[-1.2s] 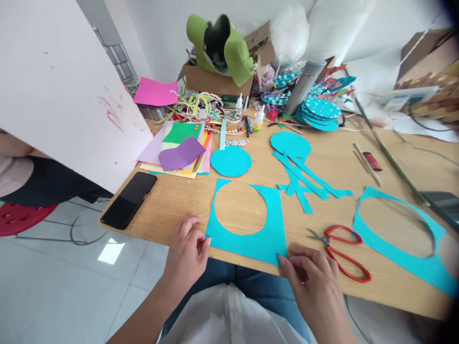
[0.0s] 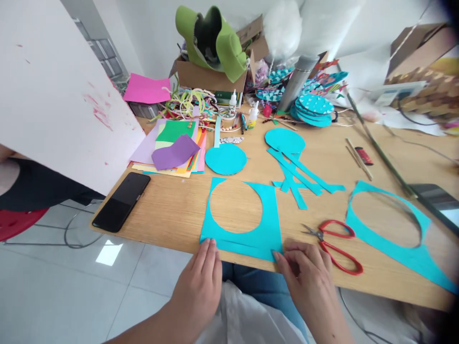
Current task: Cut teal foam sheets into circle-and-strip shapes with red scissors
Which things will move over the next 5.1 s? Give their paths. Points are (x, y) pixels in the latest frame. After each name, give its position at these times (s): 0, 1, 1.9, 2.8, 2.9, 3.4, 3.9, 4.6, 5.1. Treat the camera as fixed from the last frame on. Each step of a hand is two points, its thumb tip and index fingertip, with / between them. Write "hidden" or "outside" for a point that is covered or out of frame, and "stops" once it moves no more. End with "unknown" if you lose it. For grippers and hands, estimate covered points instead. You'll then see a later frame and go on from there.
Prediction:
left hand: (216, 268)/(221, 250) (227, 275)/(236, 251) (233, 269)/(257, 255) (241, 274)/(257, 254) (246, 278)/(256, 254) (236, 275)/(246, 253) (223, 267)/(225, 244) (235, 288)/(231, 252) (229, 271)/(234, 252)
right hand: (277, 255)/(283, 263) (277, 255)/(283, 263) (281, 256)/(288, 267) (261, 285)/(266, 258) (248, 293)/(254, 260) (250, 288)/(254, 260) (250, 285)/(253, 258) (249, 286)/(252, 259) (270, 284)/(272, 260)

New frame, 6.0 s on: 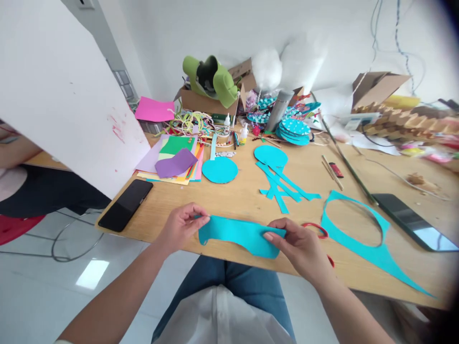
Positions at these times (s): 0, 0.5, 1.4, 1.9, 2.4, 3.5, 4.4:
teal foam sheet with round cutout: (239, 232) (244, 216) (270, 183) (254, 194) (237, 224) (228, 249) (229, 250)
left hand: (208, 218)/(206, 220) (215, 208)/(215, 203) (239, 202)/(239, 198) (233, 198)/(234, 200) (205, 229)/(222, 223) (200, 240)/(196, 247) (194, 234)/(192, 242)
right hand: (267, 233)/(268, 234) (277, 218)/(279, 221) (290, 219)/(285, 198) (292, 191)/(283, 181) (284, 246)/(262, 233) (259, 251)/(262, 263) (258, 249)/(263, 258)

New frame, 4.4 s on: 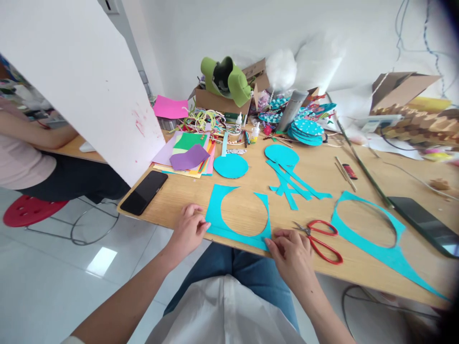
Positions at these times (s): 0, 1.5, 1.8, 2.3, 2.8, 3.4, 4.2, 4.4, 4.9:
right hand: (266, 240)/(271, 249) (266, 240)/(272, 249) (266, 241)/(272, 249) (278, 239)/(276, 246) (264, 237)/(267, 246) stops

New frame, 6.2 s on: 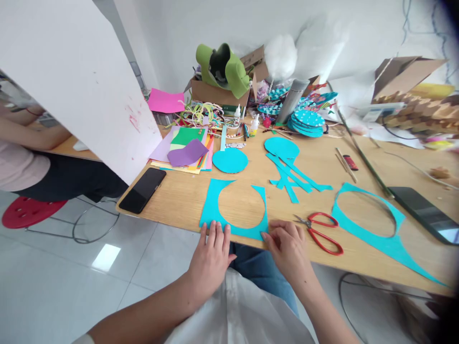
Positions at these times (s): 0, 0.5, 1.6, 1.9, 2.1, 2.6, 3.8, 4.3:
teal foam sheet with round cutout: (235, 230) (233, 229) (233, 233) (232, 238) (231, 238) (237, 222) (251, 190) (249, 183)
left hand: (233, 254)/(232, 228) (232, 253)/(239, 230) (203, 241)/(204, 216) (204, 237)/(212, 226) (205, 234)/(210, 233) (212, 216)/(211, 216) (220, 176)/(221, 175) (218, 178)/(218, 165)
right hand: (264, 233)/(271, 243) (234, 257)/(236, 231) (257, 256)/(261, 233) (255, 252)/(246, 240) (259, 248)/(253, 244) (267, 229)/(268, 229) (294, 190)/(285, 181) (287, 188)/(283, 177)

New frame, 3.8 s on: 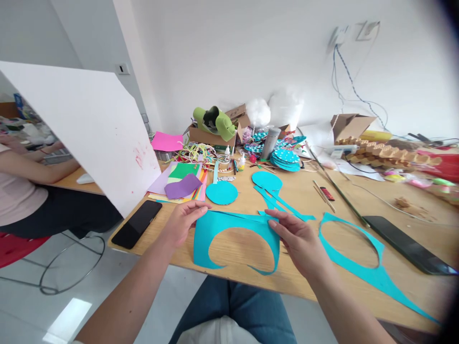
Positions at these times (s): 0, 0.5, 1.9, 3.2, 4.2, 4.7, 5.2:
teal foam sheet with round cutout: (237, 221) (235, 215) (238, 220) (235, 228) (237, 230) (237, 233) (239, 240)
left hand: (209, 208)/(211, 207) (208, 210)/(208, 198) (205, 217)/(204, 214) (205, 217)/(197, 202) (228, 212)/(227, 213) (218, 205)/(218, 205) (211, 235)/(213, 230)
right hand: (270, 220)/(265, 212) (265, 219)/(263, 209) (271, 235)/(270, 232) (266, 236)/(276, 223) (252, 243)/(249, 243) (254, 248)/(254, 257) (270, 255)/(259, 249)

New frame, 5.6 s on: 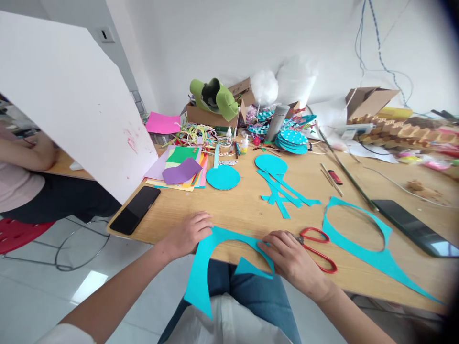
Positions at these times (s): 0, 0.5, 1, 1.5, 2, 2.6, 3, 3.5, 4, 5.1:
left hand: (208, 235)/(217, 237) (203, 240)/(217, 236) (207, 231)/(212, 233) (214, 218)/(202, 229) (216, 218)/(210, 226) (216, 219)/(211, 223) (216, 220)/(216, 212) (216, 219)/(216, 208) (210, 221)/(213, 209) (209, 221)/(215, 210)
right hand: (270, 254)/(256, 246) (266, 257)/(252, 247) (263, 249)/(258, 250) (262, 238)/(260, 239) (261, 239)/(271, 250) (265, 231)/(271, 243) (265, 222)/(269, 231) (266, 246)/(276, 229) (267, 241)/(273, 224) (263, 239)/(270, 224)

